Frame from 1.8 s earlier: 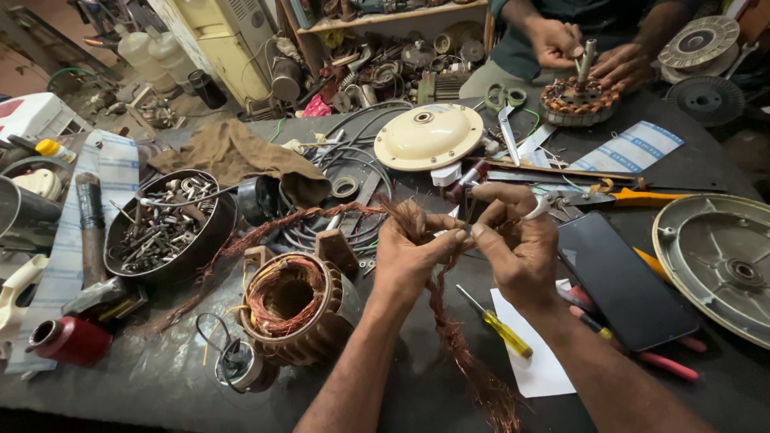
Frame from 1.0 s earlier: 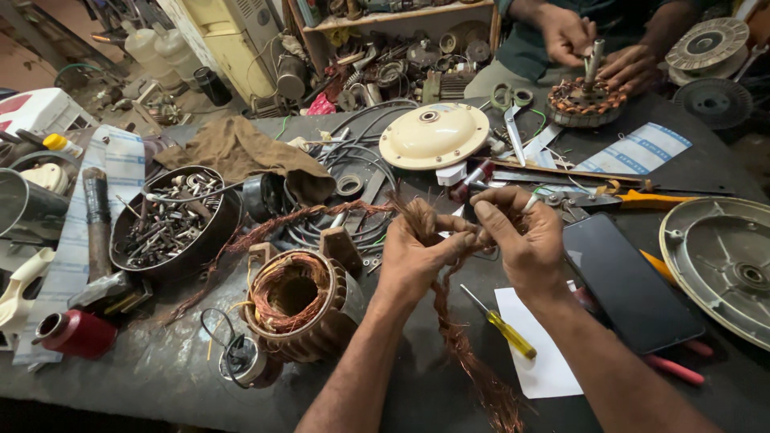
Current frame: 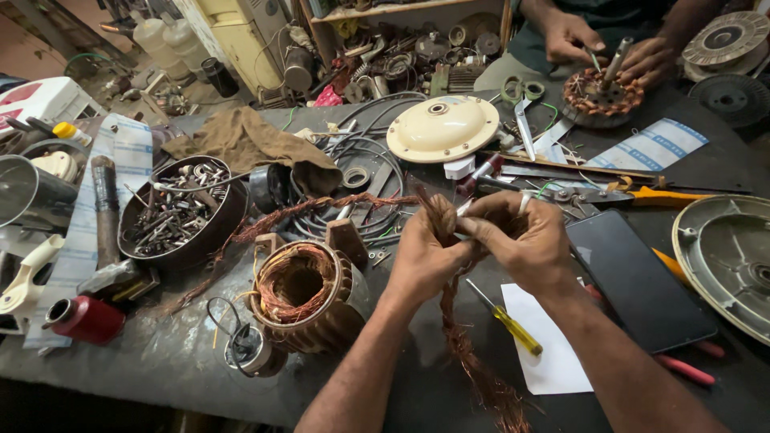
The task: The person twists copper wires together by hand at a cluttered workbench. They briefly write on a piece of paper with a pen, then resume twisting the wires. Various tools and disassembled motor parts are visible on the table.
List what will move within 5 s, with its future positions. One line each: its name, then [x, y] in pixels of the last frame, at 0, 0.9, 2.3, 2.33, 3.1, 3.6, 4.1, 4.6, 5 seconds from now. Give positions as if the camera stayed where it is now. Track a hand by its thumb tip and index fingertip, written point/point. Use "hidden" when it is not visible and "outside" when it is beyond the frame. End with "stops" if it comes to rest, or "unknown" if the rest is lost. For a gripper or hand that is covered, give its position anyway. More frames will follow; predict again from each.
left hand: [480, 236]/[459, 223] [456, 211]/[459, 211] [457, 211]/[464, 210] [457, 211]/[464, 210] [466, 218]/[468, 217] [468, 221]/[472, 217] [475, 224]/[473, 209] [475, 228]/[475, 215] [475, 232]/[478, 217]
right hand: [471, 224]/[470, 216] [479, 211]/[486, 208] [490, 214]/[489, 190] [489, 213]/[488, 193] [470, 220]/[483, 169] [472, 216]/[483, 211] [492, 207]/[501, 173] [489, 214]/[491, 200] [490, 211]/[488, 205]

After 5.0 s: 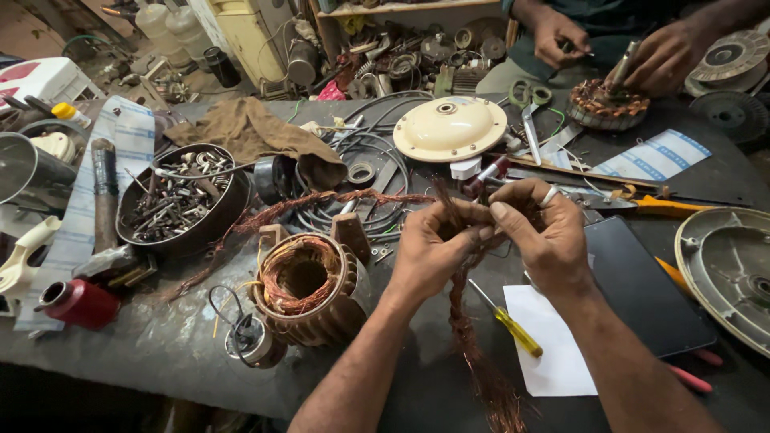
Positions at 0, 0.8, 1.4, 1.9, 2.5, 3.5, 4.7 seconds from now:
twisted copper wire bundle with a frayed end: [457, 307] [455, 308] [455, 309] [462, 304] [462, 302] [461, 299] [473, 303]
left hand: [483, 230]/[486, 215] [486, 231]/[487, 222] [485, 236]/[489, 232] [491, 231]/[479, 206] [481, 224]/[474, 204] [480, 225]/[472, 210] [488, 226]/[466, 211]
right hand: [500, 210]/[497, 203] [491, 217]/[493, 207] [482, 217]/[480, 187] [511, 194]/[513, 190] [506, 199]/[513, 194] [509, 211]/[502, 186] [507, 203]/[510, 192]

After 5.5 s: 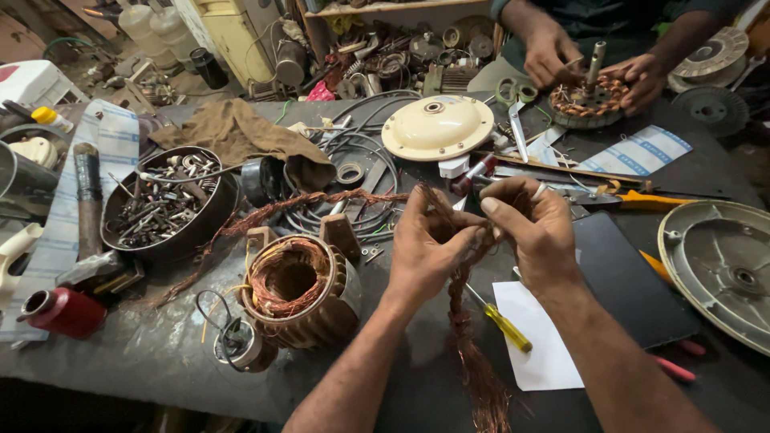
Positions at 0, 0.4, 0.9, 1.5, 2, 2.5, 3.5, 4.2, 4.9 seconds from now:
twisted copper wire bundle with a frayed end: [456, 302] [459, 301] [468, 311] [435, 360] [446, 297] [446, 287] [419, 295] [421, 297] [435, 297]
right hand: [494, 205]/[492, 195] [490, 211]/[491, 200] [400, 223]/[400, 210] [448, 210]/[455, 198] [469, 199]/[489, 171] [459, 200]/[460, 197] [478, 200]/[471, 193] [479, 199]/[474, 195] [471, 190]/[473, 188]

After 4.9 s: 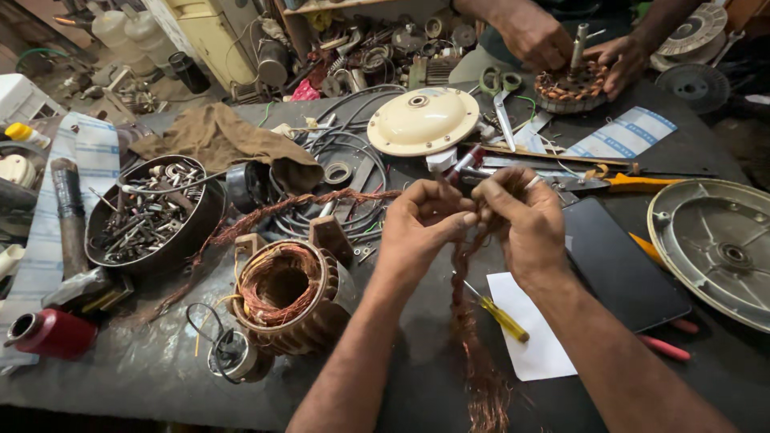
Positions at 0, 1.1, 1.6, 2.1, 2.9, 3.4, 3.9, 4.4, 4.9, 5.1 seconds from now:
left hand: [468, 218]/[452, 198] [463, 218]/[450, 197] [467, 221]/[446, 206] [470, 221]/[453, 206] [470, 223]/[454, 202] [473, 224]/[454, 208] [451, 198]/[452, 186] [466, 209]/[461, 192] [453, 203]/[448, 193] [474, 214]/[460, 185]
right hand: [490, 185]/[493, 183] [482, 200]/[482, 196] [479, 200]/[477, 193] [478, 213]/[476, 203] [487, 208]/[480, 200] [503, 217]/[500, 207] [489, 181]/[491, 177] [486, 192]/[487, 182] [486, 183]/[486, 183] [488, 183]/[491, 184]

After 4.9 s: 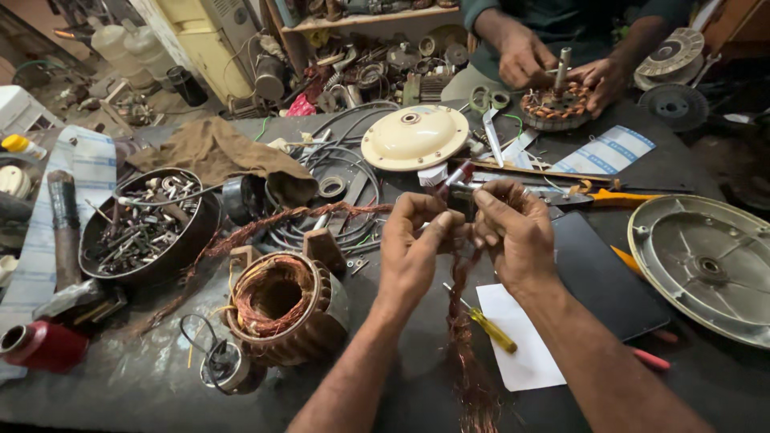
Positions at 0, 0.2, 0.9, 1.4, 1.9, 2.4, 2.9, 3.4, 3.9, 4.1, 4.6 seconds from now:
left hand: [450, 216]/[445, 205] [470, 226]/[457, 199] [469, 229]/[457, 209] [471, 231]/[459, 212] [471, 231]/[460, 213] [467, 232]/[464, 217] [452, 212]/[448, 203] [450, 210]/[446, 207] [460, 222]/[456, 221] [448, 212]/[449, 211] [450, 213]/[448, 212]
right hand: [482, 197]/[482, 197] [484, 197]/[486, 198] [492, 201]/[489, 201] [484, 200]/[483, 197] [480, 207]/[480, 198] [471, 206]/[469, 201] [490, 193]/[491, 193] [496, 189]/[497, 193] [469, 206]/[468, 205] [481, 194]/[479, 195] [470, 198]/[465, 197]

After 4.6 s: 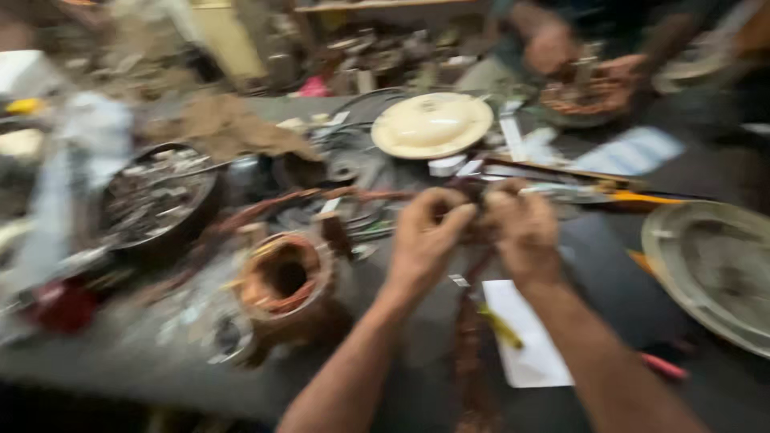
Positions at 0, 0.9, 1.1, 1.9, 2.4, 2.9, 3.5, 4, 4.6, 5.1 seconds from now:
left hand: [473, 203]/[470, 203] [485, 214]/[477, 205] [482, 213]/[474, 205] [477, 211]/[470, 205] [481, 213]/[474, 205] [481, 214]/[473, 208] [482, 217]/[481, 206] stops
right hand: [493, 190]/[489, 188] [515, 192]/[507, 184] [518, 187]/[510, 191] [514, 198]/[495, 179] [514, 197]/[499, 190] [496, 203]/[500, 202] [489, 207]/[489, 186] [489, 204]/[497, 192] [492, 204]/[491, 183] [492, 203]/[495, 193]

